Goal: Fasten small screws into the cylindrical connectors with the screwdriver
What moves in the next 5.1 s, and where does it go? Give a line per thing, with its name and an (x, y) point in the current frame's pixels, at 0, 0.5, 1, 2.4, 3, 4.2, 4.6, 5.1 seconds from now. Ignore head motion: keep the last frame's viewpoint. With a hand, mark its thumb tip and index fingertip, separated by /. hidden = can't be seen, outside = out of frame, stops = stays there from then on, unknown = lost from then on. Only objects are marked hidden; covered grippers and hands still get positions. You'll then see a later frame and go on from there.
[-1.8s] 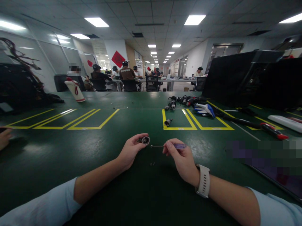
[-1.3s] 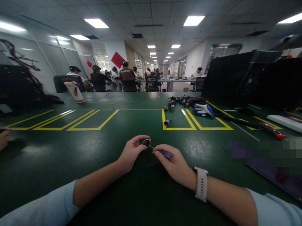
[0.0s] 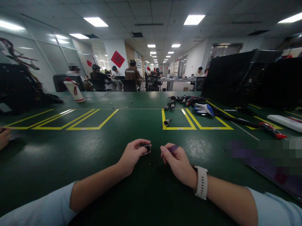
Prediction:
purple-handled screwdriver: (171, 150) (170, 151) (170, 155) (162, 171) (170, 151) (168, 153) (166, 157) (165, 159)
cylindrical metal connector: (147, 149) (150, 155) (149, 151) (148, 152) (147, 148) stops
left hand: (150, 148)/(151, 142) (153, 156)/(155, 148) (152, 151)/(153, 144) (150, 150)/(152, 144) (149, 149)/(149, 141) (150, 148)/(150, 141) stops
right hand: (161, 147)/(162, 158) (160, 149)/(161, 160) (162, 154)/(159, 159) (155, 170)/(153, 169) (159, 149)/(160, 159) (160, 153)/(157, 157) (158, 156)/(155, 160) (158, 158)/(154, 161)

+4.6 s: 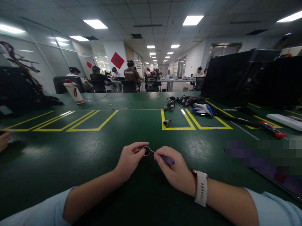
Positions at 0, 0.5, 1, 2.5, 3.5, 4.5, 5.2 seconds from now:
purple-handled screwdriver: (164, 158) (163, 160) (160, 167) (163, 138) (163, 139) (158, 137) (158, 137)
cylindrical metal connector: (146, 151) (146, 150) (145, 150) (144, 134) stops
left hand: (148, 149)/(150, 144) (148, 149)/(150, 143) (146, 148)/(149, 142) (149, 137)/(146, 137) stops
right hand: (157, 157)/(153, 161) (156, 159)/(152, 162) (154, 166)/(148, 165) (157, 138)/(153, 138) stops

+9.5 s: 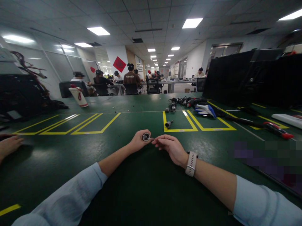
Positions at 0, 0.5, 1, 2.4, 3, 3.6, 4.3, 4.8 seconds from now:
purple-handled screwdriver: (159, 139) (159, 140) (165, 144) (159, 141) (159, 140) (162, 137) (162, 140) (183, 124)
cylindrical metal connector: (146, 136) (147, 137) (149, 140) (147, 139) (147, 138) (146, 137) (154, 144) (179, 125)
left hand: (154, 140)/(150, 139) (154, 139)/(149, 139) (154, 143)/(150, 143) (154, 142)/(150, 142) (156, 143)/(150, 141) (156, 142)/(150, 139) (160, 157)/(161, 138) (160, 149)/(160, 131)
right hand: (159, 140)/(156, 140) (158, 140)/(155, 141) (158, 143)/(154, 147) (160, 140)/(157, 141) (162, 139)/(159, 139) (167, 135)/(165, 136) (159, 145)/(158, 142) (181, 126)/(181, 124)

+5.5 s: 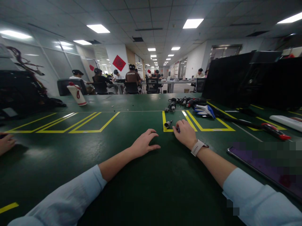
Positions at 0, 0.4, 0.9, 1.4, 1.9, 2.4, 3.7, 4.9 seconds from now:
purple-handled screwdriver: (178, 127) (180, 121) (166, 121) (156, 136) (162, 163) (167, 165) (157, 128) (166, 125)
cylindrical metal connector: (176, 129) (163, 115) stops
cylindrical metal connector: (168, 124) (168, 124) (167, 124) (153, 145) (152, 169) (157, 168) (157, 168) (158, 162)
left hand: (160, 148)/(159, 137) (160, 146)/(158, 140) (159, 144)/(158, 140) (154, 153)/(157, 144) (154, 181)/(162, 168) (153, 176)/(165, 172) (155, 178)/(164, 171) (155, 174)/(166, 172)
right hand: (174, 127)/(176, 128) (177, 118)/(175, 119) (165, 124)/(165, 121) (153, 144)/(152, 141) (156, 174)/(154, 163) (163, 178)/(160, 166) (155, 130)/(155, 130) (163, 123)/(162, 121)

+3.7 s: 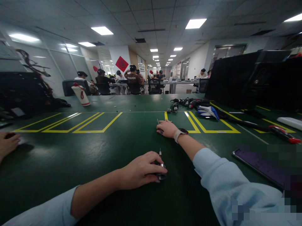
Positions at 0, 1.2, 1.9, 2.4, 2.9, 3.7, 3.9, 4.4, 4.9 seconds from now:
purple-handled screwdriver: (160, 129) (170, 126) (190, 157) (186, 159) (185, 158) (175, 168) (174, 170) (184, 159) (184, 158)
cylindrical metal connector: (161, 171) (162, 165) (156, 153) (154, 150) (155, 148) stops
left hand: (159, 181)/(168, 174) (159, 177)/(170, 175) (155, 156)/(160, 147) (155, 154)/(156, 143) (157, 149)/(156, 141) stops
right hand: (158, 131)/(158, 131) (167, 125)/(165, 122) (178, 153)/(178, 166) (173, 156)/(176, 171) (174, 157)/(171, 160) (167, 165)/(161, 165) (166, 167)/(160, 166) (172, 155)/(173, 169) (171, 155)/(174, 169)

